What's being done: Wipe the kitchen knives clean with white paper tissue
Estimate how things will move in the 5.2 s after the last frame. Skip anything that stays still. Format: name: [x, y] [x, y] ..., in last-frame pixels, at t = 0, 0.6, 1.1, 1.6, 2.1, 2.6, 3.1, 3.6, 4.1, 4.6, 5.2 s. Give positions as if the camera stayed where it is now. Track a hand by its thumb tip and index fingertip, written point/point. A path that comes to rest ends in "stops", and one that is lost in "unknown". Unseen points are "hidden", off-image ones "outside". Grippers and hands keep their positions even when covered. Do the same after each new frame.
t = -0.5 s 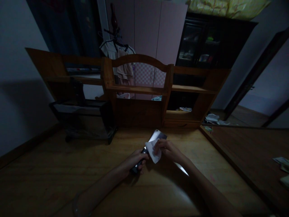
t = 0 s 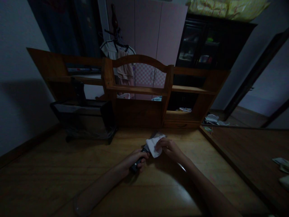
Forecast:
white paper tissue: [155, 146] [159, 137] [159, 139] [155, 145] [152, 152] [159, 159] [153, 157] [153, 157] [152, 152] [149, 147] [155, 138]
right hand: [165, 149]/[156, 150] [165, 144]/[158, 139] [164, 145]/[160, 145] [163, 151]/[158, 152] [161, 151]/[157, 154] [162, 151]/[159, 158] [159, 153]/[151, 154] [160, 153]/[152, 154] [160, 151]/[153, 152] [156, 152]/[147, 146] [161, 144]/[157, 139]

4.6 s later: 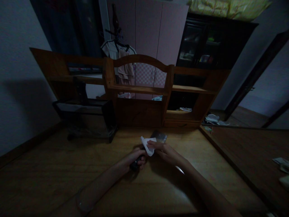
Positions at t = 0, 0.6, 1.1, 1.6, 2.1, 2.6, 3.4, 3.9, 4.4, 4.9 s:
white paper tissue: [149, 145] [156, 137] [160, 136] [158, 134] [151, 138] [147, 141] [153, 138] [153, 139] [151, 140] [150, 143]
right hand: [156, 151]/[148, 145] [161, 143]/[158, 138] [165, 140]/[164, 141] [161, 140]/[159, 135] [156, 146]/[152, 138] [155, 148]/[149, 142] [159, 144]/[155, 141] [159, 147]/[154, 139] [158, 147]/[152, 140] [158, 149]/[150, 144]

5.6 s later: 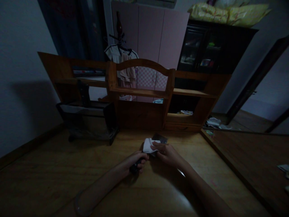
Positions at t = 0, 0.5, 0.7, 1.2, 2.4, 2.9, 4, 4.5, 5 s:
white paper tissue: [150, 145] [155, 143] [158, 140] [160, 138] [156, 139] [154, 140] [154, 139] [161, 139] [156, 138]
right hand: [159, 153]/[150, 147] [163, 149]/[157, 144] [165, 147]/[160, 142] [164, 144]/[161, 139] [160, 147]/[156, 140] [158, 148]/[155, 141] [159, 148]/[155, 141] [164, 144]/[165, 144] [160, 146]/[157, 140]

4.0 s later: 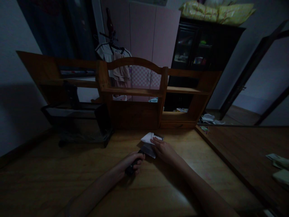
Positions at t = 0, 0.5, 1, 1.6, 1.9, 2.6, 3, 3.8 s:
white paper tissue: [149, 139] [157, 138] [152, 138] [145, 141] [144, 143] [152, 137] stops
right hand: [154, 147]/[150, 140] [160, 143]/[161, 143] [156, 145]/[153, 139] [152, 149]/[147, 142] [152, 149]/[147, 144] [157, 144]/[154, 139] stops

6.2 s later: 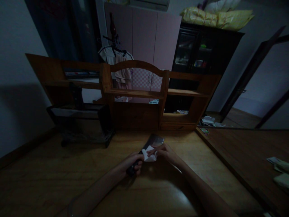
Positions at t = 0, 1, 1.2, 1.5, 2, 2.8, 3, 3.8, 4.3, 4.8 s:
white paper tissue: [149, 154] [156, 140] [149, 141] [143, 145] [144, 144] stops
right hand: [157, 152]/[152, 159] [163, 137]/[161, 143] [155, 144]/[152, 149] [150, 151]/[145, 146] [151, 150]/[146, 143] stops

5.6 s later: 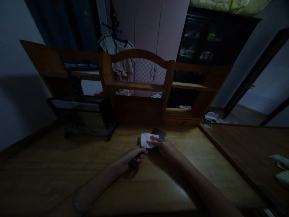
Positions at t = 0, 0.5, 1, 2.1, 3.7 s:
white paper tissue: [148, 140] [156, 133] [148, 139] [158, 133] [158, 132]
right hand: [160, 145]/[148, 141] [163, 140]/[157, 135] [156, 147]/[150, 140] [161, 137]/[158, 135] [162, 138]/[157, 134]

